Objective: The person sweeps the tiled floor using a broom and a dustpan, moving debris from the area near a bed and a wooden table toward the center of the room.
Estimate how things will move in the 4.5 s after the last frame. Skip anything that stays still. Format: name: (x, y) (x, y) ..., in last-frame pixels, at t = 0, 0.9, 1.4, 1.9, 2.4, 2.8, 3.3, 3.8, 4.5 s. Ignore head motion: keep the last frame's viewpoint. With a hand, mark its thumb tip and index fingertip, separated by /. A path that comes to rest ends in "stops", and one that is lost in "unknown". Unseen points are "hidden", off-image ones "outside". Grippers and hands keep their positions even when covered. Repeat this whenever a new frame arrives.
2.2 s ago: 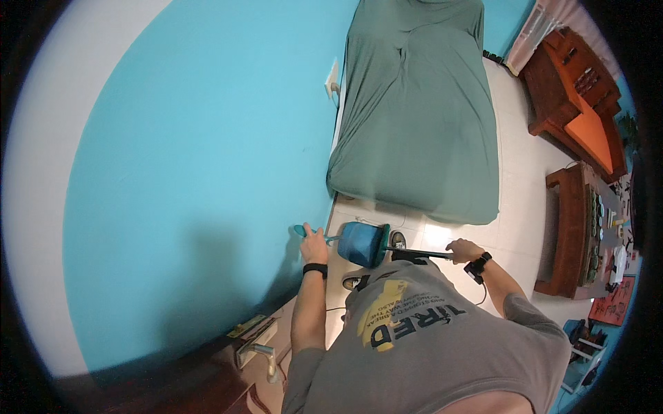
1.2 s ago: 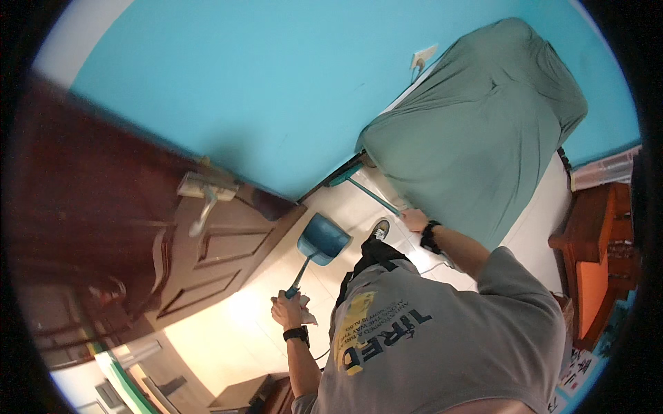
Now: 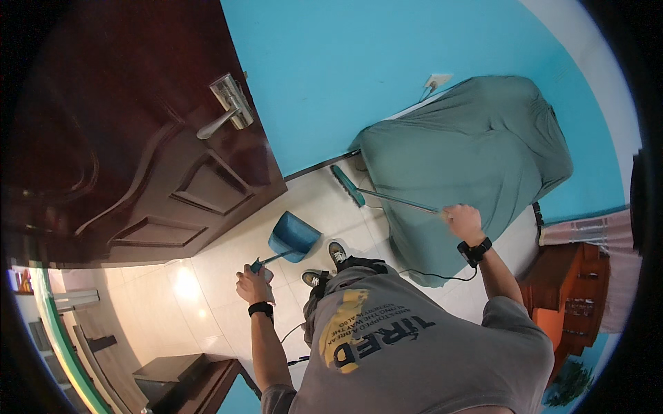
green broom: (349, 186) (400, 270) (413, 291) (346, 179) (279, 235) (315, 182) (288, 219) (281, 365) (269, 257)
blue long-handled dustpan: (294, 237) (293, 240) (291, 241) (286, 244) (275, 251) (271, 259) (276, 330) (290, 345) (296, 349)
pink and grey rag: (267, 276) (265, 289) (260, 291) (267, 297) (259, 296) (273, 334) (322, 392) (328, 405) (346, 408)
left hand: (262, 270)/(252, 272) (261, 268)/(248, 269) (254, 268)/(242, 270) (261, 280)/(250, 283) (250, 279)/(242, 284) (264, 322)/(256, 329) (305, 391)/(303, 398) (316, 405)/(315, 411) (333, 409)/outside
right hand: (452, 218)/(448, 213) (458, 330)/(460, 324) (462, 297)/(462, 296) (365, 200)/(366, 202) (345, 234)/(345, 233) (379, 192)/(380, 193) (326, 240)/(329, 241) (324, 346)/(325, 345) (329, 240)/(330, 236)

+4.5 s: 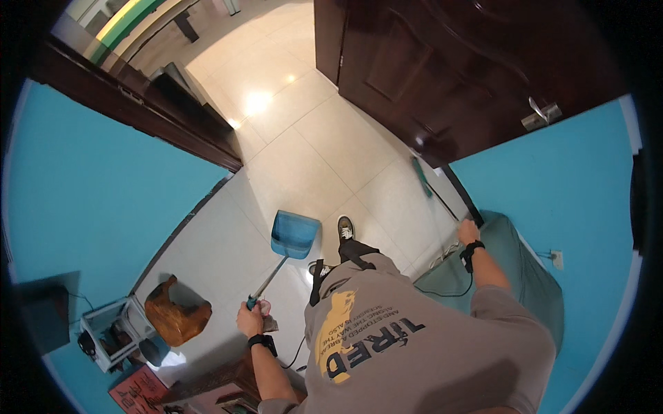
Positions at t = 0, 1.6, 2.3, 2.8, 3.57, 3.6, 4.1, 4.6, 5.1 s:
green broom: (422, 177) (270, 205) (438, 187) (399, 138) (307, 56) (311, 53) (257, 90) (242, 99) (248, 137)
blue long-handled dustpan: (294, 235) (262, 245) stops
pink and grey rag: (267, 317) (231, 308) (239, 238) (212, 161) (212, 184) (214, 185) (286, 217) (307, 254) (253, 331)
left hand: (260, 303)/(250, 307) (230, 307)/(215, 305) (217, 237)/(204, 231) (183, 155)/(176, 151) (189, 191)/(183, 192) (190, 193)/(185, 195) (267, 237)/(260, 243) (293, 279)/(287, 286) (232, 333)/(212, 340)
right hand: (461, 228)/(465, 228) (380, 227)/(378, 215) (446, 225)/(447, 225) (407, 172)/(408, 173) (348, 61)/(349, 62) (346, 60)/(348, 62) (309, 93)/(311, 94) (285, 72)/(285, 74) (312, 132)/(315, 133)

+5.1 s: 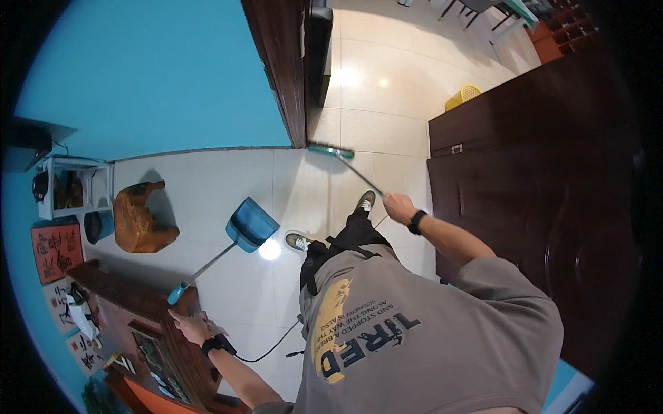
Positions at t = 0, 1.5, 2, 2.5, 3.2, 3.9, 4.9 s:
green broom: (331, 151) (301, 195) (438, 231) (426, 273) (452, 302) (443, 277) (432, 269)
blue long-handled dustpan: (252, 225) (254, 232) (293, 204) stops
pink and grey rag: (212, 326) (210, 302) (244, 248) (457, 219) (514, 283) (467, 257) (361, 238)
dark wooden door: (539, 217) (539, 217) (539, 217) (539, 217) (562, 136) (483, 59) (442, 102)
left hand: (192, 316)/(169, 310) (189, 291)/(175, 284) (233, 231)/(223, 213) (468, 204)/(488, 194) (530, 278)/(544, 271) (473, 246)/(481, 235) (365, 223)/(369, 211)
right hand: (389, 203)/(391, 205) (371, 246)/(371, 240) (433, 302)/(429, 306) (377, 333)/(372, 335) (411, 350)/(409, 351) (398, 333)/(404, 326) (397, 304)/(398, 303)

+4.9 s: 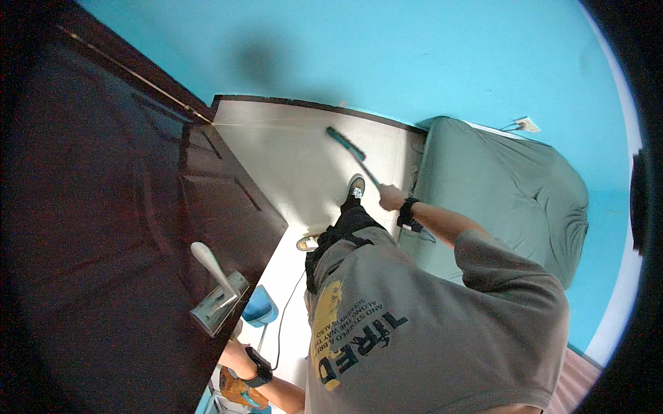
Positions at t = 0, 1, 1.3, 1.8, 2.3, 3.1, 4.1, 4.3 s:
green broom: (346, 144) (391, 101) (336, 96) (269, 63) (241, 91) (287, 196) (300, 124) (312, 180)
pink and grey rag: (237, 329) (245, 309) (247, 315) (256, 302) (263, 291) (259, 292) (257, 288) (262, 284)
dark wooden door: (129, 223) (144, 119) (137, 137) (133, 177) (122, 226) (141, 242) (144, 227) (138, 219)
left hand: (223, 329)/(210, 330) (209, 325)/(189, 335) (215, 334)/(201, 344) (225, 330)/(218, 342) (237, 321)/(217, 337) (231, 320)/(217, 334) (224, 304)/(206, 326) (227, 291)/(204, 315)
right hand: (383, 198)/(384, 192) (428, 137)/(430, 136) (399, 120)/(395, 118) (320, 52)/(324, 48) (287, 96)/(291, 92) (342, 107)/(331, 109) (382, 131)/(374, 129) (391, 180)/(385, 174)

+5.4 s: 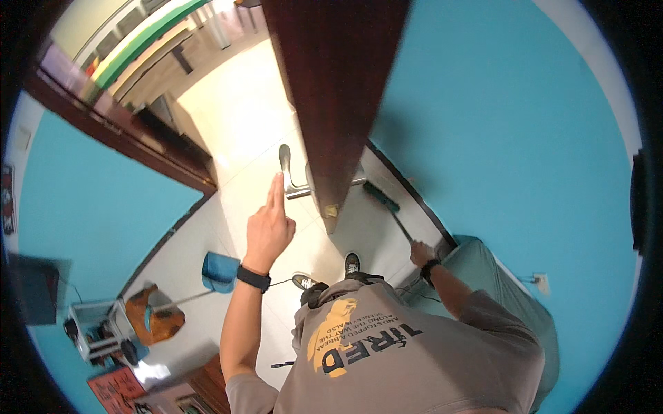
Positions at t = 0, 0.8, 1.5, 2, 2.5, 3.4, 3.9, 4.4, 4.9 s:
green broom: (381, 197) (438, 240) (357, 222) (390, 221) (285, 266) (336, 266) (219, 299) (231, 285) (353, 281)
blue long-handled dustpan: (220, 272) (220, 272) (220, 272) (220, 272) (220, 272) (218, 279) (239, 299) stops
pink and grey rag: hidden (378, 163) (260, 305) (255, 384) (176, 359) (177, 345) (193, 366) (194, 364) (190, 361)
dark wooden door: (337, 88) (396, 65) (390, 100) stops
left hand: (281, 221)/(279, 179) (420, 144)/(439, 122) (242, 290)/(243, 291) (235, 386)/(230, 386) (161, 348)/(140, 334) (168, 332)/(164, 332) (185, 355)/(179, 353) (187, 358)/(182, 356) (181, 353)/(177, 353)
right hand: (414, 248)/(417, 245) (447, 303)/(451, 297) (415, 263)/(414, 257) (429, 274)/(433, 270) (321, 321)/(323, 317) (351, 309)/(359, 310) (261, 336)/(264, 332) (313, 318)/(314, 308) (370, 293)/(369, 296)

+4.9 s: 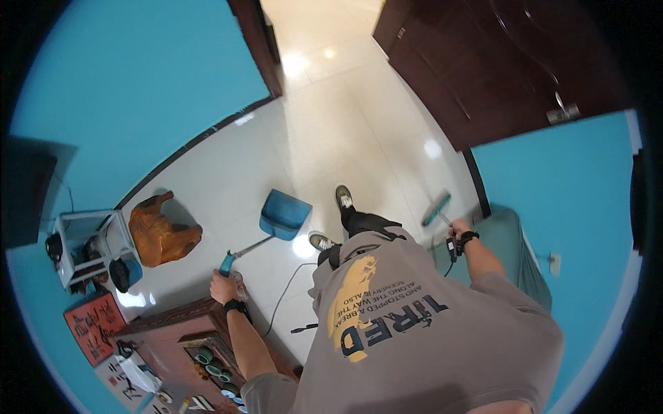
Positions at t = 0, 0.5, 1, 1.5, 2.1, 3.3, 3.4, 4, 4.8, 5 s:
green broom: (436, 209) (347, 110) (259, 201) (283, 104) (242, 143) (237, 128) (235, 130) (246, 247) (194, 168) (180, 181)
blue long-handled dustpan: (285, 215) (286, 215) (277, 221) (272, 228) (284, 240) (286, 242) (286, 243) (288, 245) (291, 240) (289, 234)
pink and grey rag: (239, 286) (258, 296) (257, 286) (267, 300) (300, 304) (321, 308) (322, 308) (318, 312) (327, 297) (336, 286)
left hand: (228, 275)/(222, 276) (236, 292)/(239, 298) (239, 280)/(234, 283) (256, 300)/(253, 304) (289, 309)/(285, 312) (312, 313)/(309, 319) (312, 312)/(309, 317) (307, 315)/(306, 320) (321, 306)/(324, 309) (330, 295)/(333, 301)
right hand: (451, 223)/(449, 225) (393, 152)/(395, 151) (340, 191)/(338, 187) (335, 104)/(339, 101) (297, 139)/(301, 135) (281, 122)/(281, 117) (279, 126)/(280, 121) (272, 180)/(270, 180) (214, 121)/(217, 117) (190, 154)/(192, 149)

